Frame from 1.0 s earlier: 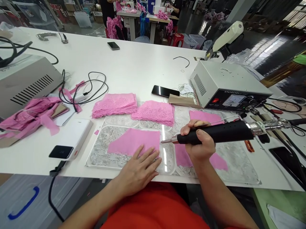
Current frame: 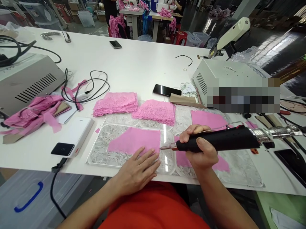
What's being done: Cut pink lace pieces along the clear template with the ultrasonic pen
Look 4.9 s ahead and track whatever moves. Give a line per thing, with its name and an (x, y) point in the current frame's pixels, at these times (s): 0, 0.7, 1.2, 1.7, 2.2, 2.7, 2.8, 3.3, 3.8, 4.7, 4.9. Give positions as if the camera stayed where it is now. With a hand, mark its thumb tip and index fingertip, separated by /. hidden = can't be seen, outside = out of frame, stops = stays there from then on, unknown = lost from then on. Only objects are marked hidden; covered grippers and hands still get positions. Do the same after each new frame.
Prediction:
black ultrasonic pen: (221, 140) (228, 139) (254, 133) (251, 132) (244, 132) (242, 130) (242, 130) (248, 136) (248, 136) (252, 138) (252, 138)
left hand: (155, 172)/(161, 164) (155, 171)/(162, 164) (181, 159)/(183, 150) (179, 159)/(183, 149) (181, 159)/(183, 149) (181, 159)/(183, 149) (182, 160)/(183, 149) (183, 181)/(183, 165) (182, 182)/(183, 166) (184, 188)/(188, 169) (183, 187)/(188, 169)
right hand: (197, 139)/(196, 134) (205, 137)/(204, 132) (229, 129)/(228, 124) (228, 128)/(227, 123) (222, 128)/(222, 122) (217, 126)/(218, 125) (218, 125)/(218, 124) (223, 136)/(222, 131) (220, 135)/(220, 132) (231, 142)/(225, 135) (231, 142)/(225, 136)

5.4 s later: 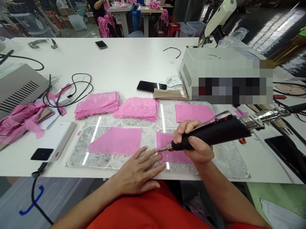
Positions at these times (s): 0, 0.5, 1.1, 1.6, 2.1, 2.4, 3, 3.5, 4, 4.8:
black ultrasonic pen: (212, 132) (282, 133) (281, 139) (275, 136) (274, 137) (274, 138) (277, 140) (262, 138) (256, 137) (238, 135)
left hand: (160, 185)/(165, 166) (160, 165)/(168, 158) (185, 158)/(188, 145) (186, 159)/(188, 146) (186, 159)/(188, 147) (186, 159)/(188, 147) (186, 161)/(188, 147) (183, 169)/(185, 153) (178, 165)/(178, 148) (173, 164)/(172, 148)
right hand: (189, 138)/(188, 133) (244, 126)/(243, 121) (250, 131)/(251, 126) (247, 131)/(246, 124) (244, 131)/(245, 124) (243, 132)/(243, 127) (244, 134)/(246, 128) (231, 132)/(232, 127) (225, 131)/(227, 127) (211, 130)/(213, 125)

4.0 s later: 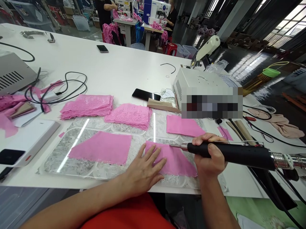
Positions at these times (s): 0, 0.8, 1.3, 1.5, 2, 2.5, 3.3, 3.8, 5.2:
black ultrasonic pen: (232, 153) (221, 150) (217, 148) (228, 150) (298, 202) (291, 198) (291, 198) (272, 184) (274, 184)
left hand: (164, 176)/(166, 159) (160, 175)/(161, 159) (159, 175)/(160, 158) (162, 176)/(163, 160) (193, 201)/(198, 183) (195, 205)/(201, 187) stops
right hand: (209, 146)/(210, 142) (196, 144)/(198, 139) (193, 143)/(195, 140) (207, 144)/(208, 139) (270, 186)/(268, 176) (267, 183)/(265, 173) (265, 183)/(261, 174) (246, 169)/(244, 163) (249, 168)/(250, 161)

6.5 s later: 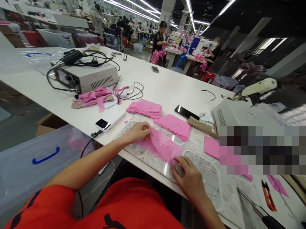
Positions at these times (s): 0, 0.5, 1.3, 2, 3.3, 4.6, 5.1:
pink lined lace panel: (165, 146) (154, 143) (152, 139) (144, 106) (150, 108) (145, 106) (145, 106)
pink lined lace panel: (149, 146) (154, 145) (153, 141) (145, 108) (149, 109) hidden hidden
left hand: (152, 131)/(151, 132) (132, 136)/(134, 137) (133, 128)/(134, 131) (132, 104)/(132, 106) (142, 116)/(143, 112) (147, 115)/(149, 115) (163, 121)/(164, 117)
right hand: (176, 165)/(175, 160) (166, 159)/(162, 157) (169, 144)/(170, 149) (158, 111)/(156, 112) (158, 112)/(154, 109) (169, 116)/(166, 115) (177, 128)/(175, 129)

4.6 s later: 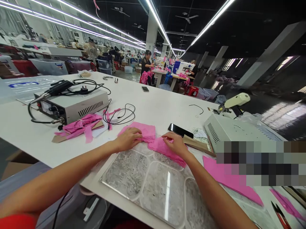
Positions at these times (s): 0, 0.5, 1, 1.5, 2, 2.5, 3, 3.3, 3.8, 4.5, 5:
sheer pink lace piece: (165, 148) (166, 145) (167, 146) (150, 178) stops
sheer pink lace piece: hidden hidden hidden (166, 151) (166, 151) (166, 151) (166, 151) (168, 150) (171, 149) (170, 150) (178, 145)
left hand: (140, 140)/(143, 140) (158, 145)/(159, 140) (152, 146)/(153, 148) (135, 167)/(136, 170) (157, 149)/(157, 144) (157, 149)/(157, 144) (156, 147)/(157, 142) (156, 147)/(156, 142) (157, 148)/(157, 143) (157, 141)/(157, 139) (180, 147)/(173, 145)
right hand: (164, 139)/(160, 138) (174, 152)/(172, 153) (179, 154)/(173, 151) (174, 187)/(162, 181) (169, 151)/(167, 149) (170, 151)/(167, 149) (163, 149)/(161, 146) (159, 144)/(157, 145) (161, 147)/(158, 146) (157, 145)/(156, 144) (181, 135)/(180, 135)

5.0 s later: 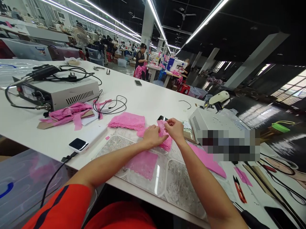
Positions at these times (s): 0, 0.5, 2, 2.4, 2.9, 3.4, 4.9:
sheer pink lace piece: (162, 129) (192, 164) (194, 175) (194, 175) (194, 175) (194, 175) hidden
plain pink fabric piece: (207, 159) (207, 159) (205, 155) (206, 154) (205, 155) (195, 173) (184, 170)
left hand: (165, 135)/(159, 133) (172, 159)/(172, 161) (194, 154)/(193, 150) unknown
right hand: (166, 124)/(165, 124) (205, 166)/(206, 176) (215, 169)/(213, 171) (204, 159)/(201, 157) (205, 163)/(203, 163) (207, 190)/(202, 190) (217, 193)/(215, 198)

